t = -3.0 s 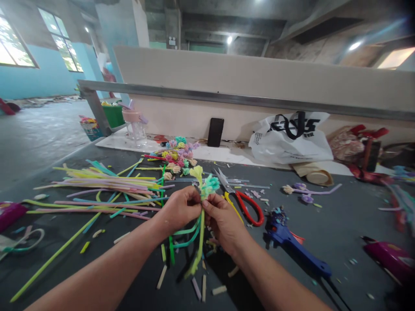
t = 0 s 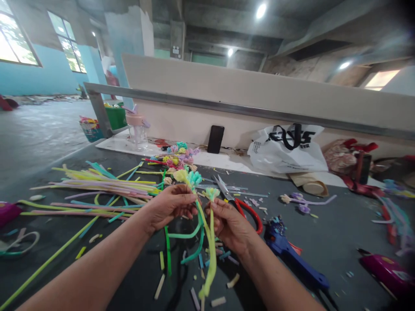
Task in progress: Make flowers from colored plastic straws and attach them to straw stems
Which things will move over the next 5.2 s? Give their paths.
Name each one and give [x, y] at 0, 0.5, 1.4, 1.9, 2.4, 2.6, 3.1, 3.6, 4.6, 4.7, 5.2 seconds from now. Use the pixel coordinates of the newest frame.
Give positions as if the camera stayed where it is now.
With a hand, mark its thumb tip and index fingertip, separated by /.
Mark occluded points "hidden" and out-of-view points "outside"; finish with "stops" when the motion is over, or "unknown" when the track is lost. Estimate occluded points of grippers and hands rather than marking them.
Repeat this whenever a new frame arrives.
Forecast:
left hand: [198, 196]/[195, 199] [199, 195]/[191, 197] [201, 204]/[197, 199] [198, 207]/[202, 203] [200, 201]/[197, 204] [201, 202]/[200, 204] [202, 197]/[195, 203] [209, 207]/[204, 209] [210, 211]/[213, 204] [211, 211]/[213, 206] [210, 204]/[207, 214]
right hand: [211, 204]/[212, 207] [208, 209]/[211, 213] [204, 209]/[206, 212] [210, 206]/[212, 210] [209, 206]/[209, 212] [209, 207]/[209, 211] [209, 207]/[211, 209] [209, 211]/[211, 210] [206, 206]/[208, 207] stops

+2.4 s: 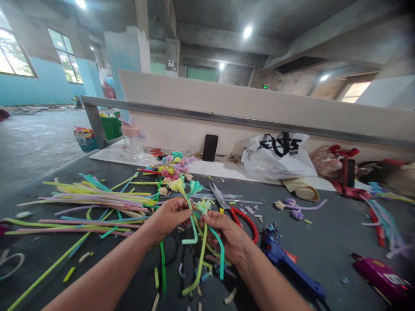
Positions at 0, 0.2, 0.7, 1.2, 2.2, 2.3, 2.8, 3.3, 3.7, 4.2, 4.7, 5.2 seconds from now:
left hand: [195, 212]/[192, 215] [196, 213]/[195, 215] [197, 208]/[190, 214] [204, 217]/[199, 220] [205, 222]/[207, 214] [206, 222]/[207, 216] [205, 214]/[202, 225] [206, 215]/[210, 215] [207, 216]/[210, 212] [202, 214]/[198, 216] stops
right hand: [203, 216]/[204, 223] [203, 217]/[204, 222] [204, 217]/[206, 219] [203, 221]/[205, 220] [200, 216]/[203, 218] [200, 217]/[202, 217] [199, 215]/[204, 215] [206, 211]/[209, 207] [205, 212]/[207, 210] [196, 220]/[198, 217] stops

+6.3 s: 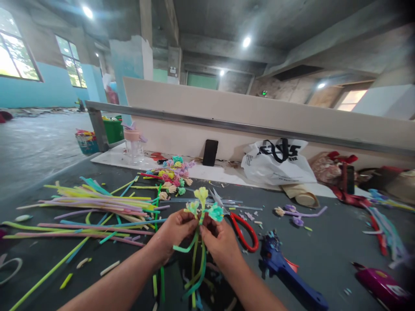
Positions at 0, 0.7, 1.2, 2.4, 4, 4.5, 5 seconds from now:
bunch of yellow and green straw flowers: [200, 226] [198, 227] [200, 225] [197, 227] [189, 213] [200, 226] [200, 228]
left hand: [204, 221]/[200, 225] [200, 220]/[200, 215] [204, 225]/[199, 225] [203, 220]/[197, 223] [192, 209]/[187, 213] [202, 225]/[197, 226] [201, 222]/[200, 220]

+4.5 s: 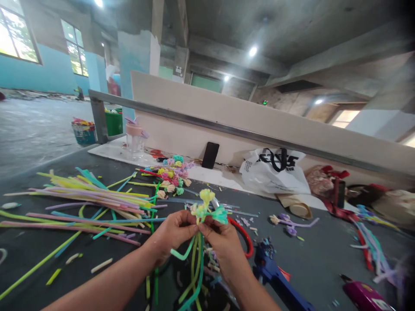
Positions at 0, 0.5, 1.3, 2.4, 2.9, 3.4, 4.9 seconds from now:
left hand: [202, 227]/[195, 228] [200, 224]/[199, 222] [201, 224]/[200, 219] [200, 221]/[195, 222] [201, 222]/[195, 227] stops
right hand: [197, 224]/[200, 222] [196, 224]/[198, 228] [194, 224]/[192, 226] [195, 229]/[195, 225] [197, 227]/[201, 225] [198, 230]/[199, 224] [205, 230]/[204, 229]

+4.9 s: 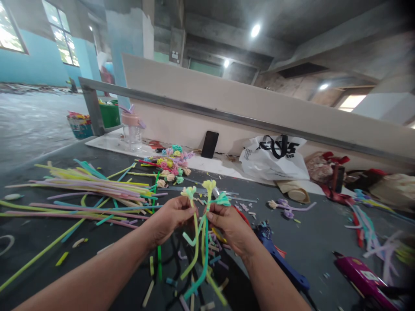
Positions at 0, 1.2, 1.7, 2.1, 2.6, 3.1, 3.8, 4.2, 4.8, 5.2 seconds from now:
bunch of yellow and green straw flowers: [202, 219] [198, 217] [199, 214] [200, 213] [200, 213] [201, 214] [202, 214] [203, 211] stops
left hand: [199, 209]/[196, 213] [202, 210]/[194, 211] [202, 211]/[194, 207] [203, 210]/[195, 203] [203, 211]/[197, 203] [204, 214]/[200, 204] [205, 211]/[198, 203] [199, 208]/[200, 210] [200, 212]/[209, 208] [199, 211]/[207, 208]
right hand: [204, 214]/[204, 214] [199, 215]/[202, 214] [198, 216]/[203, 217] [198, 215]/[202, 218] [202, 211]/[202, 208] [204, 208]/[206, 208] [206, 212]/[207, 210] [207, 207]/[209, 207] [206, 206]/[208, 207] [205, 205]/[205, 210]

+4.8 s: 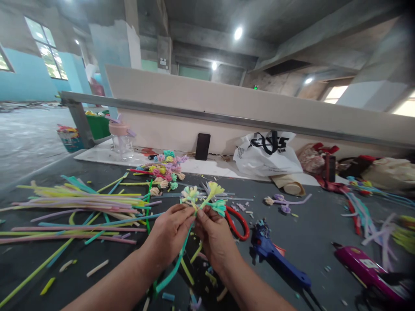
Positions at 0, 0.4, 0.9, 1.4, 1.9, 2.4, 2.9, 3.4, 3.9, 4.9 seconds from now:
left hand: [193, 218]/[202, 212] [191, 216]/[200, 213] [192, 216]/[197, 216] [192, 211]/[190, 217] [184, 207]/[186, 207] [195, 220]/[201, 219] [194, 217]/[196, 219] [200, 218]/[195, 219] [199, 216]/[191, 222] [188, 213]/[189, 221]
right hand: [197, 211]/[201, 211] [197, 210]/[198, 215] [197, 209]/[200, 217] [191, 212]/[195, 221] [198, 209]/[201, 219] [196, 212]/[199, 216] [198, 212]/[203, 212] [196, 214]/[202, 211] [195, 216]/[200, 211] [191, 216]/[197, 222]

